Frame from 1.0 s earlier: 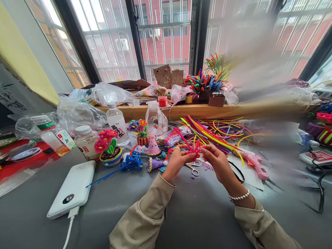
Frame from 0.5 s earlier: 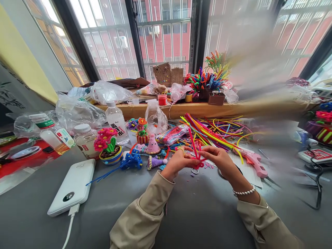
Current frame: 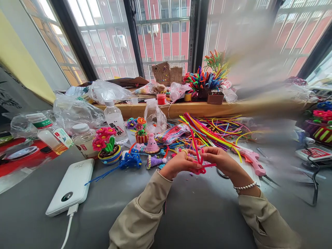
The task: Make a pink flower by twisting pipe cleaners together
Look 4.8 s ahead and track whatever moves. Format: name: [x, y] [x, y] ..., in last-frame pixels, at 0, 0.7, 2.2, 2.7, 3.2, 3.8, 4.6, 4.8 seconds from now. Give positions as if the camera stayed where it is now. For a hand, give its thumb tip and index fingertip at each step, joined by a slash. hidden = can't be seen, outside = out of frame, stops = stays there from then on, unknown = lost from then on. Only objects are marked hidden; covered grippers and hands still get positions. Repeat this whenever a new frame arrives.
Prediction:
pink pipe cleaner flower: [200, 163] [196, 150] [195, 149] [196, 150] [198, 156] [197, 154] [194, 149] [194, 148]
left hand: [203, 168]/[196, 155] [196, 151]/[188, 146] [195, 148]/[185, 144] [196, 152]/[186, 146] [200, 157]/[188, 149] [198, 153]/[186, 148] [194, 150]/[184, 146] [192, 149]/[182, 146]
right hand: [202, 156]/[202, 157] [203, 148]/[201, 146] [197, 150]/[197, 153] [199, 150]/[199, 153] [200, 154]/[200, 156] [201, 149]/[199, 152] [199, 152]/[198, 155] [198, 150]/[198, 145]

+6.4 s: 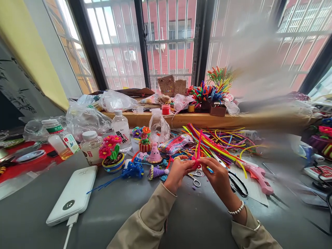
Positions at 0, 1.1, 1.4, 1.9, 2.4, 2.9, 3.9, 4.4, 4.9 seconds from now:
left hand: [194, 160]/[186, 157] [196, 162]/[187, 157] [196, 163]/[189, 157] [197, 163]/[188, 158] [197, 163]/[190, 159] [199, 165]/[190, 158] [197, 164]/[189, 159] [196, 164]/[185, 158] [197, 161]/[182, 158]
right hand: [203, 164]/[197, 161] [203, 163]/[200, 161] [203, 163]/[200, 161] [202, 164]/[199, 163] [204, 161]/[201, 161] [202, 163]/[201, 167] [206, 167]/[198, 165] [203, 166]/[199, 164] [201, 164]/[200, 164]

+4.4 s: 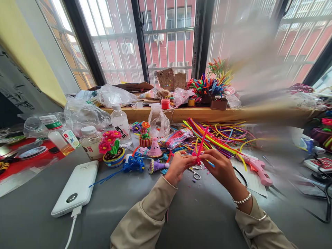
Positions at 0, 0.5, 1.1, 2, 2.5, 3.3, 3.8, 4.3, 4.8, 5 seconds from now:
right hand: [203, 160]/[199, 158] [201, 158]/[200, 158] [199, 159]/[200, 160] [202, 158]/[199, 160] [202, 156]/[198, 157] [202, 153]/[196, 154] [201, 155]/[196, 156] [199, 156]/[199, 158] [198, 158]/[199, 162] [196, 159]/[196, 163]

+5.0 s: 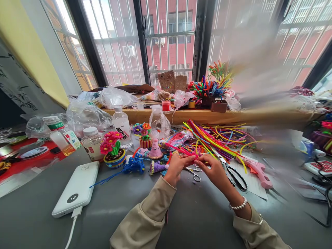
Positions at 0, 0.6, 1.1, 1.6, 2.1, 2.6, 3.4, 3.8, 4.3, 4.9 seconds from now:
pink pipe cleaner flower: [195, 156] [196, 157] [197, 157] [197, 157] [197, 157] [198, 158] [198, 156] [199, 158] [200, 161] [200, 162]
left hand: [196, 157]/[188, 155] [197, 157]/[190, 152] [198, 157]/[189, 151] [200, 160]/[191, 152] [200, 161]/[190, 153] [200, 159]/[189, 151] [199, 157]/[188, 149] [203, 163]/[194, 152] stops
right hand: [196, 161]/[196, 165] [197, 160]/[198, 167] [200, 156]/[201, 163] [200, 156]/[201, 163] [201, 158]/[202, 164] [204, 155]/[205, 153] [203, 162]/[200, 160] [203, 159]/[203, 162] [203, 160]/[201, 164] [203, 163]/[202, 168]

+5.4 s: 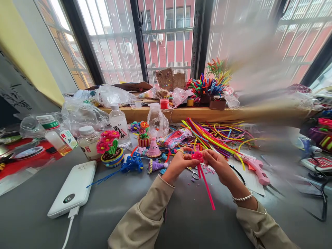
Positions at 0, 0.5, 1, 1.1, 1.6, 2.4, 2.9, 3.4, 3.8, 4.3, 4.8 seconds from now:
pink pipe cleaner flower: [198, 158] [199, 161] [198, 159] [197, 159] [197, 161] [198, 161] [193, 153] [189, 156] [193, 159] [198, 155] [197, 154]
left hand: [201, 162]/[192, 151] [204, 167]/[196, 153] [202, 164]/[194, 153] [203, 164]/[195, 153] [198, 157]/[190, 151] [198, 156]/[187, 150] [190, 151]/[182, 147] [194, 154]/[188, 147] [197, 161]/[191, 153] [198, 159]/[192, 153] [197, 157]/[191, 152]
right hand: [203, 153]/[202, 158] [200, 156]/[203, 164] [200, 154]/[201, 162] [200, 155]/[201, 162] [198, 156]/[200, 164] [198, 156]/[199, 165] [199, 159]/[199, 168] [199, 167]/[201, 171] [207, 157]/[208, 159] [205, 155]/[204, 153] [201, 156]/[201, 157]

